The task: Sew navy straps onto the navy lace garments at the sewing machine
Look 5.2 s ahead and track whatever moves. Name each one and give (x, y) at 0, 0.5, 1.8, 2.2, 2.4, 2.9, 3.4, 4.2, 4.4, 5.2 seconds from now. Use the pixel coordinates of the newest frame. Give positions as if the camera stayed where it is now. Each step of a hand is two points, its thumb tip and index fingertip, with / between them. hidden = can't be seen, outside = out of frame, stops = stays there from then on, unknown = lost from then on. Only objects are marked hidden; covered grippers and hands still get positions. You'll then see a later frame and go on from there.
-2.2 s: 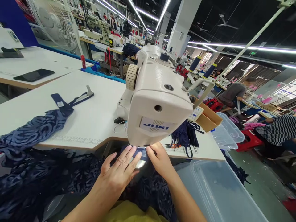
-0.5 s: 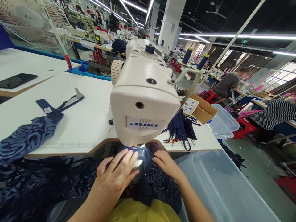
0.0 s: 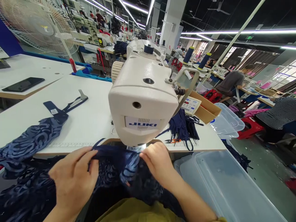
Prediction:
navy lace garment: (136, 171) (145, 185) hidden hidden (145, 173) (147, 175) (143, 178) stops
navy strap: hidden hidden hidden hidden (177, 126) (166, 153) (158, 138) (149, 146) (148, 146) (146, 147)
left hand: (96, 161)/(98, 153) (126, 173)/(141, 160) unknown
right hand: (143, 154)/(144, 160) (147, 148)/(147, 149) (161, 132)/(161, 133) (174, 121)/(175, 122) (176, 121)/(176, 124) (167, 137)/(163, 140) (153, 140)/(157, 129) (143, 146)/(146, 144) stops

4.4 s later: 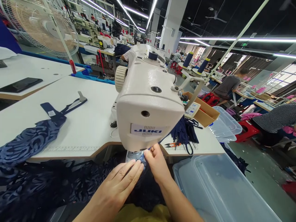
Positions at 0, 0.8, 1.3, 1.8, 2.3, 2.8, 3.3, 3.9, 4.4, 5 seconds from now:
navy lace garment: (144, 184) (146, 183) (147, 183) (150, 184) (149, 182) (150, 183) (148, 184) (149, 184) (149, 183) (137, 168)
left hand: (129, 182)/(144, 170) (135, 177)/(145, 166) (133, 177)/(145, 167) (137, 175)/(147, 162) (142, 168)/(145, 157) (143, 167)/(145, 156) (141, 169)/(142, 158) (142, 169)/(144, 158) (143, 168)/(146, 157) (123, 174)/(120, 166)
right hand: (144, 151)/(146, 148) (145, 151)/(146, 147) (145, 152)/(146, 147) (146, 145)/(143, 146) (142, 142)/(136, 134) (143, 143)/(136, 134) (141, 141)/(135, 135) (145, 143)/(138, 142) (143, 139)/(138, 131) (141, 140)/(135, 133)

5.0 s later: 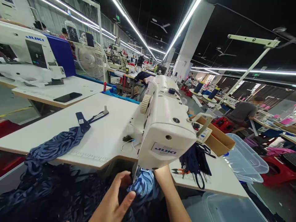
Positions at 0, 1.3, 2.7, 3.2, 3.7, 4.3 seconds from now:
navy lace garment: (144, 190) hidden outside outside outside outside
navy strap: hidden (160, 177) (149, 203) (153, 202) (154, 190) (164, 198)
right hand: (151, 158)/(147, 151) (167, 186)/(163, 180) (152, 204)/(150, 212) (158, 203)/(155, 190) (163, 198)/(154, 198) (151, 205)/(151, 208)

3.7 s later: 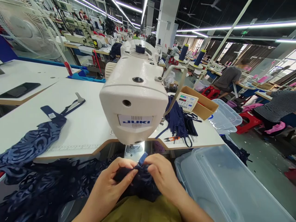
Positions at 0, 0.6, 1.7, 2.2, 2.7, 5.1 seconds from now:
navy lace garment: (141, 185) (137, 191) (135, 180) (144, 177) (146, 176) (150, 175)
navy strap: (142, 160) (153, 164) (143, 151) (143, 147) hidden hidden
left hand: (135, 172)/(132, 171) (134, 174)/(136, 173) (131, 165)/(123, 157) (128, 172)/(141, 163) (136, 163)/(140, 151) (112, 181)/(120, 171)
right hand: (150, 165)/(143, 166) (141, 172)/(142, 174) (140, 157)/(139, 157) (143, 147)/(143, 145) unknown

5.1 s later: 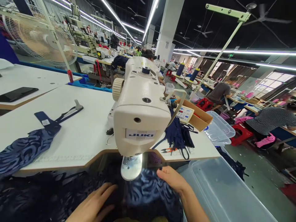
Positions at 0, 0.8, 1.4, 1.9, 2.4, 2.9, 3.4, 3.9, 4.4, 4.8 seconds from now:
navy lace garment: (146, 191) (146, 195) (144, 202) (135, 190) (142, 187) (142, 187) (142, 186) (141, 186) (144, 186) (142, 183)
left hand: (105, 198)/(114, 186) (137, 192)/(136, 192) (142, 214)/(141, 178) (121, 176)/(132, 165) (126, 178)/(136, 166) (125, 177)/(135, 162) (126, 176)/(136, 163) (125, 176)/(134, 162) (136, 175)/(136, 162) (131, 178)/(136, 164)
right hand: (157, 170)/(164, 179) (144, 167)/(143, 175) (141, 183)/(141, 191) (136, 163)/(138, 165) (142, 154)/(141, 154) (144, 152)/(143, 155) (143, 151)/(141, 153) (142, 152)/(139, 158) (143, 152)/(140, 156) (144, 152)/(142, 154)

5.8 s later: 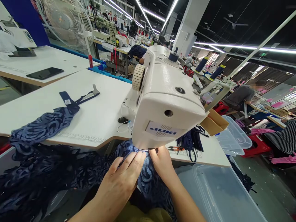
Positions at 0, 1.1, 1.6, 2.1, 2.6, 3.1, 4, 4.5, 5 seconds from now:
navy lace garment: (147, 178) (146, 175) (157, 190) (152, 189) (147, 189) (138, 191) (133, 184) (136, 184) (139, 183)
navy strap: hidden hidden hidden hidden (176, 133) (168, 148) (160, 145) (159, 145) (152, 149)
right hand: (153, 146)/(151, 147) (155, 147)/(153, 150) (164, 171)/(164, 167) (180, 132)/(180, 132) (178, 132)/(178, 133) (163, 154)/(163, 157) (149, 151)/(150, 150) (150, 151)/(149, 151) (152, 145)/(151, 144)

